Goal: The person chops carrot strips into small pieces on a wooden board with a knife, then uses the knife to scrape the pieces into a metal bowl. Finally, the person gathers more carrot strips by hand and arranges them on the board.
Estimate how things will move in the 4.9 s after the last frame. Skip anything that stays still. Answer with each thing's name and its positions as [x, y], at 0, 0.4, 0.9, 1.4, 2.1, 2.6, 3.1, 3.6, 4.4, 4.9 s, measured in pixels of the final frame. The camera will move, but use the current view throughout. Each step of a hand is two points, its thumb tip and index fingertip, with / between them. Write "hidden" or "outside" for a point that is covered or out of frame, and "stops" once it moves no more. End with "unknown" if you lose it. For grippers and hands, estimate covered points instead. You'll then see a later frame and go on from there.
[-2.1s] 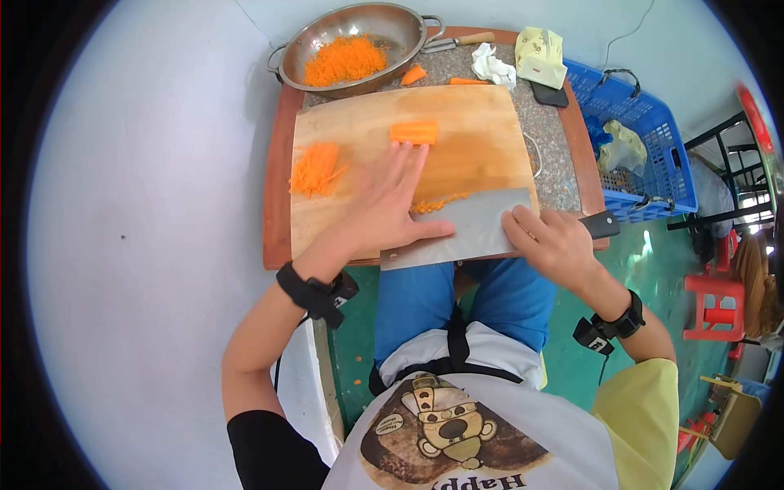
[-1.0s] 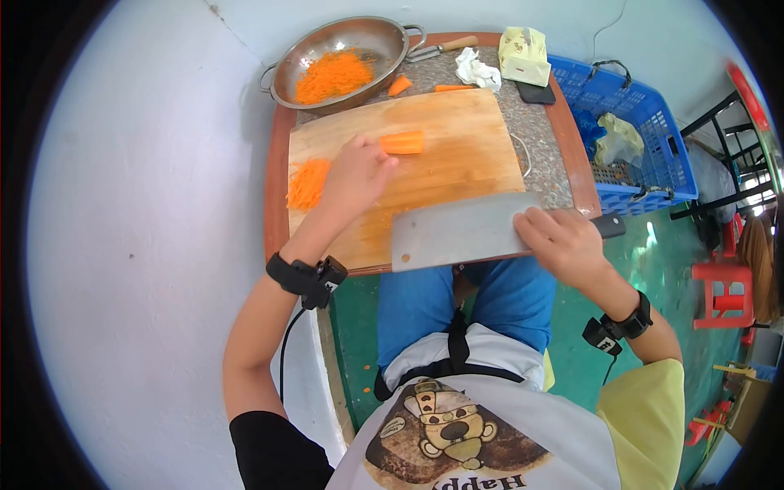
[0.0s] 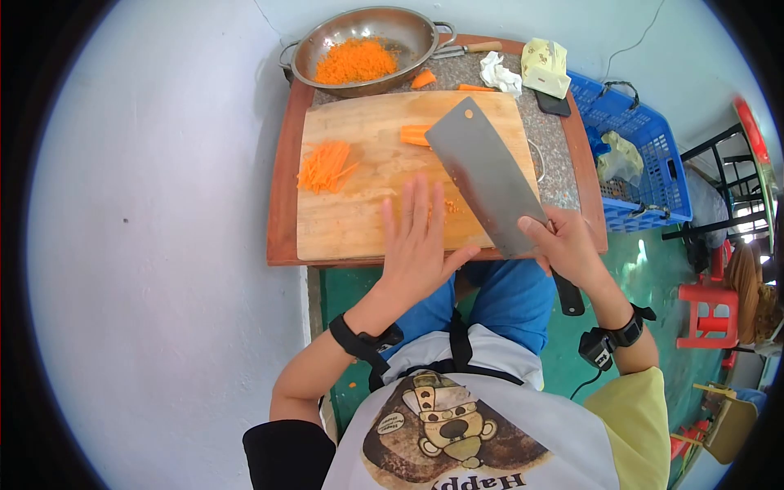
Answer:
steel cleaver with black handle: [494, 187] [493, 187] [533, 169] [495, 202] [505, 204] [521, 114] [494, 194] [479, 111] [527, 185] [524, 231]
stack of carrot slices: [418, 135] [418, 135] [418, 135] [418, 135] [423, 135] [374, 125] [367, 126] stops
left hand: [473, 250]/[438, 185] [478, 234]/[430, 179] [433, 211]/[414, 186] [362, 220]/[362, 219] [403, 147]/[408, 119] [372, 139]/[367, 118] [334, 152]/[333, 152] [322, 202]/[326, 206] [359, 218]/[350, 207] [418, 256]/[367, 212]
right hand: [521, 220]/[517, 230] [521, 223]/[516, 233] [555, 209]/[558, 217] [535, 234]/[533, 227] [548, 230]/[544, 218] [556, 143]/[553, 133] [540, 213]/[531, 191] [516, 130]/[512, 123] [542, 219]/[539, 227] [535, 251]/[525, 260]

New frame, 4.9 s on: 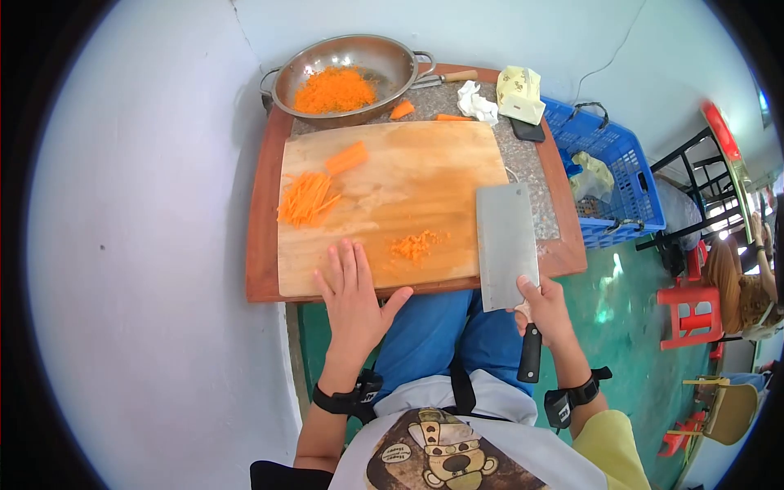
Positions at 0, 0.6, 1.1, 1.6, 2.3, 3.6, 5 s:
steel cleaver with black handle: [508, 257] [456, 266] [429, 265] [420, 267] [393, 59] [383, 38] [467, 220]
small pile of diced carrot: [413, 246] [412, 244] [399, 242] [399, 240] [370, 45] hidden hidden
left hand: [404, 289]/[351, 246] [428, 271]/[378, 224] unknown
right hand: [521, 276]/[510, 286] [465, 285]/[454, 296] [437, 286]/[427, 298] [432, 283]/[423, 297] [401, 63]/[402, 73] [390, 57]/[397, 66] [515, 242]/[512, 229]

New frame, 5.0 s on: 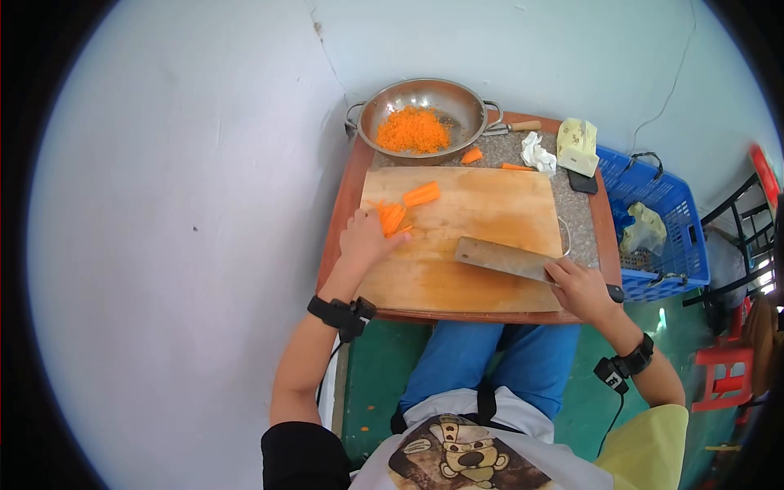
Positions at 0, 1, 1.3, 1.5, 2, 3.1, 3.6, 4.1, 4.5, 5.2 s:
steel cleaver with black handle: [517, 262] [517, 272] [516, 271] [524, 257] [520, 222] [528, 222] stops
bundle of thin carrot strips: [385, 217] [383, 220] [384, 218] [382, 217] [382, 213] [481, 257] [483, 260] [462, 255] [462, 256] [475, 278]
left hand: [404, 234]/[373, 215] [382, 228]/[368, 222] [384, 225]/[370, 220] [381, 222]/[368, 221] [381, 206]/[390, 209] [472, 254]/[492, 262] [479, 251]/[499, 255] [479, 248]/[479, 252] [467, 233]/[479, 239] [496, 263]/[497, 267]
right hand: [556, 285]/[554, 274] [548, 303]/[551, 278] [548, 301]/[551, 277] [550, 290]/[553, 274] [532, 254]/[545, 243] [497, 225]/[482, 238] [485, 227]/[478, 243] [489, 237]/[483, 239] [478, 255]/[481, 248] [473, 235]/[464, 238]

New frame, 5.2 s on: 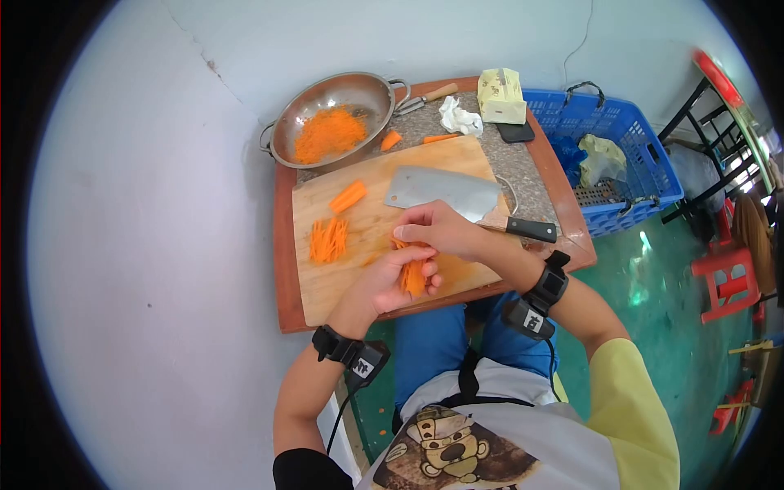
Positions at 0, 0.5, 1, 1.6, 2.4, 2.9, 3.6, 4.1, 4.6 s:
bundle of thin carrot strips: [412, 271] [414, 274] [408, 280] [394, 267] [401, 269] [401, 272] [396, 262] [382, 272] [368, 282]
left hand: [429, 248]/[432, 252] [438, 250]/[434, 257] [434, 249]/[430, 258] [406, 241]/[412, 246] [401, 238]/[422, 243] [412, 250]/[424, 249] [399, 218]/[398, 228] [364, 209]/[370, 223] [356, 226]/[363, 237]
right hand: [396, 227]/[392, 231] [404, 237]/[395, 229] [401, 237]/[392, 243] [422, 237]/[415, 245] [427, 235]/[430, 235] [420, 246]/[417, 240] [416, 207]/[399, 217] [439, 298]/[440, 300] [469, 316]/[473, 318]

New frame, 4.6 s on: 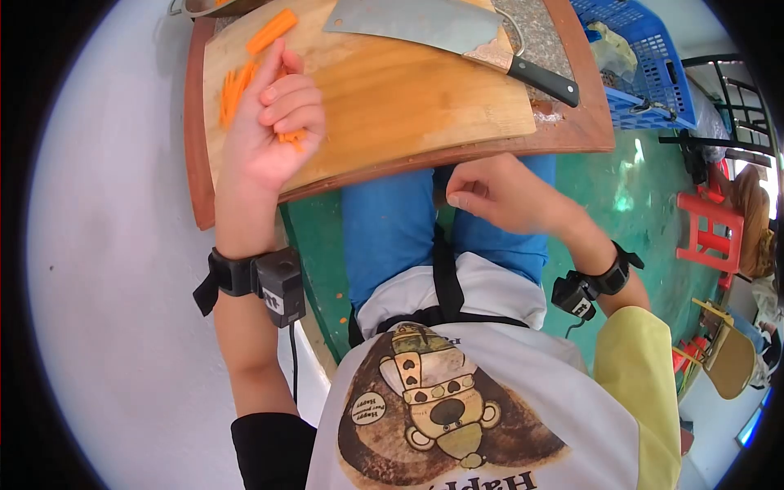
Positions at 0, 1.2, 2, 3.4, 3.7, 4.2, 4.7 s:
steel cleaver with black handle: [439, 23] [439, 23] [446, 19] [435, 93] [434, 91] [438, 68] [442, 71]
bundle of thin carrot strips: [289, 132] [382, 83] [381, 91] [388, 88] stops
left hand: [273, 47]/[278, 57] [392, 99]/[367, 80] [373, 108]/[362, 72] [385, 111]/[373, 80] stops
right hand: [454, 186]/[458, 189] [477, 36]/[503, 28] [505, 62]/[492, 24] [500, 150]/[511, 142] [495, 134]/[511, 133] [504, 120]/[514, 121] [508, 141]/[516, 133]

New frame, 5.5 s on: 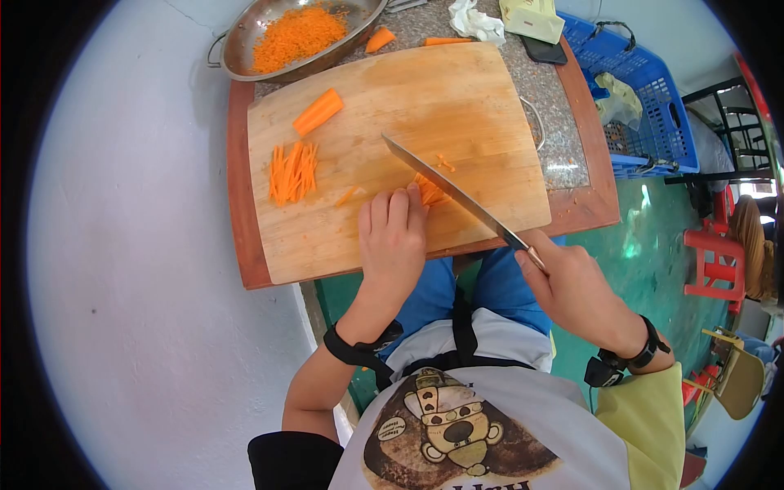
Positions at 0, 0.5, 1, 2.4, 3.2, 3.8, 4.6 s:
steel cleaver with black handle: [467, 203] [460, 206] [466, 177] [467, 215] [460, 212] [458, 191] [443, 208]
right hand: [523, 260]/[527, 246] [515, 260]/[527, 250] [517, 236]/[529, 232] [516, 275]/[529, 267] [507, 272]/[521, 264] [511, 255]/[524, 253] [502, 277]/[513, 263]

